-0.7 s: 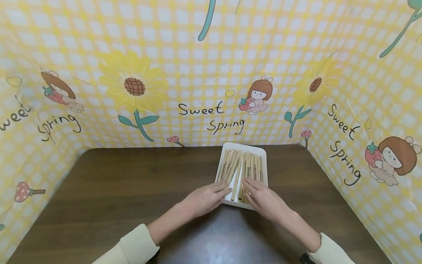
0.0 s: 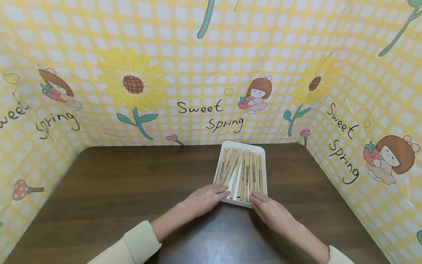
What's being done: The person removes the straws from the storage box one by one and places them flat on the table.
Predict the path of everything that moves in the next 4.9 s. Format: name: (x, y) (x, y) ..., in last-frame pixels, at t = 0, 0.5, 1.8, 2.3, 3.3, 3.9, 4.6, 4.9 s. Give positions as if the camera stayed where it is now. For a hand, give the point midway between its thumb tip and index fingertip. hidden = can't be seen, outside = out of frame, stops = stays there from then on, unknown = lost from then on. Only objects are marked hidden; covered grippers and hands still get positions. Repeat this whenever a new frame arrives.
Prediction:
white plastic storage tray: (241, 174) (240, 174) (230, 174) (222, 174) (211, 175) (207, 176) stops
left hand: (218, 194) (217, 195) (208, 198) (202, 199) (190, 202) (186, 203) stops
right hand: (244, 201) (246, 202) (238, 201) (232, 201) (222, 200) (218, 202) stops

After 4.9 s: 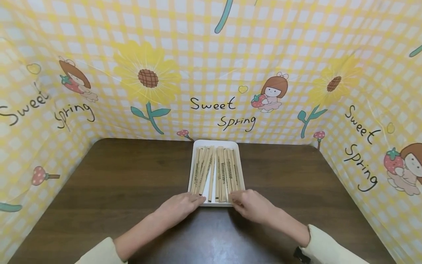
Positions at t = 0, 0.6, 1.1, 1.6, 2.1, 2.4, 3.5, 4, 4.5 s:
straw in brown paper wrapper: hidden hidden hidden hidden (224, 174) (223, 174) (224, 171) (230, 169) (241, 168)
right hand: (225, 199) (219, 174) (219, 169) (219, 169) (219, 175) (218, 174) (218, 171) (223, 163) (233, 160)

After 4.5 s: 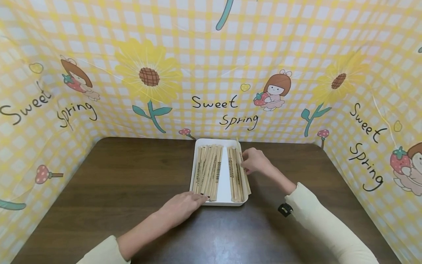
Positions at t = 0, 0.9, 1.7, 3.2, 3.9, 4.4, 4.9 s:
straw in brown paper wrapper: (243, 167) (262, 173) (271, 179) (268, 176) stops
right hand: (235, 159) (255, 167) (262, 172) (244, 164) (222, 161) (223, 164) (226, 170)

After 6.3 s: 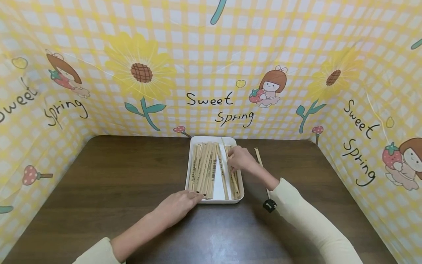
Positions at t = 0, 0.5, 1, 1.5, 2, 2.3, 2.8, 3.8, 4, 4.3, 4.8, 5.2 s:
straw in brown paper wrapper: (231, 166) (241, 165) (255, 169) (263, 172) (266, 173) stops
right hand: (221, 158) (233, 156) (245, 159) (254, 163) (256, 165) (257, 166) (257, 167) (247, 160) (241, 159) (232, 158) (219, 161) (215, 164)

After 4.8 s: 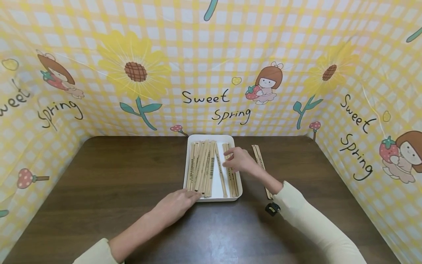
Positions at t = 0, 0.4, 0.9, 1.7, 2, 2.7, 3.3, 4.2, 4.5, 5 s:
straw in brown paper wrapper: (221, 169) (221, 169) (220, 170) (223, 166) (230, 164) (247, 161) (260, 165) (266, 172) stops
right hand: (217, 159) (213, 163) (212, 166) (217, 160) (223, 156) (240, 155) (253, 159) (260, 165) stops

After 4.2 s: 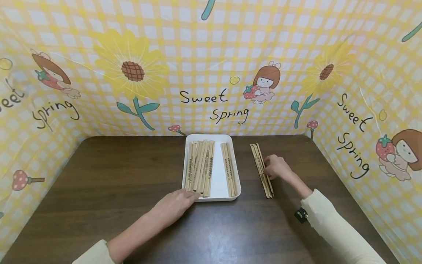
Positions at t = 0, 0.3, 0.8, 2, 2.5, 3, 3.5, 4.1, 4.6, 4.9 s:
right hand: (258, 165) (258, 165) (258, 166) (223, 157) (218, 159) (216, 160) (213, 163) (213, 167) (216, 163) (217, 162)

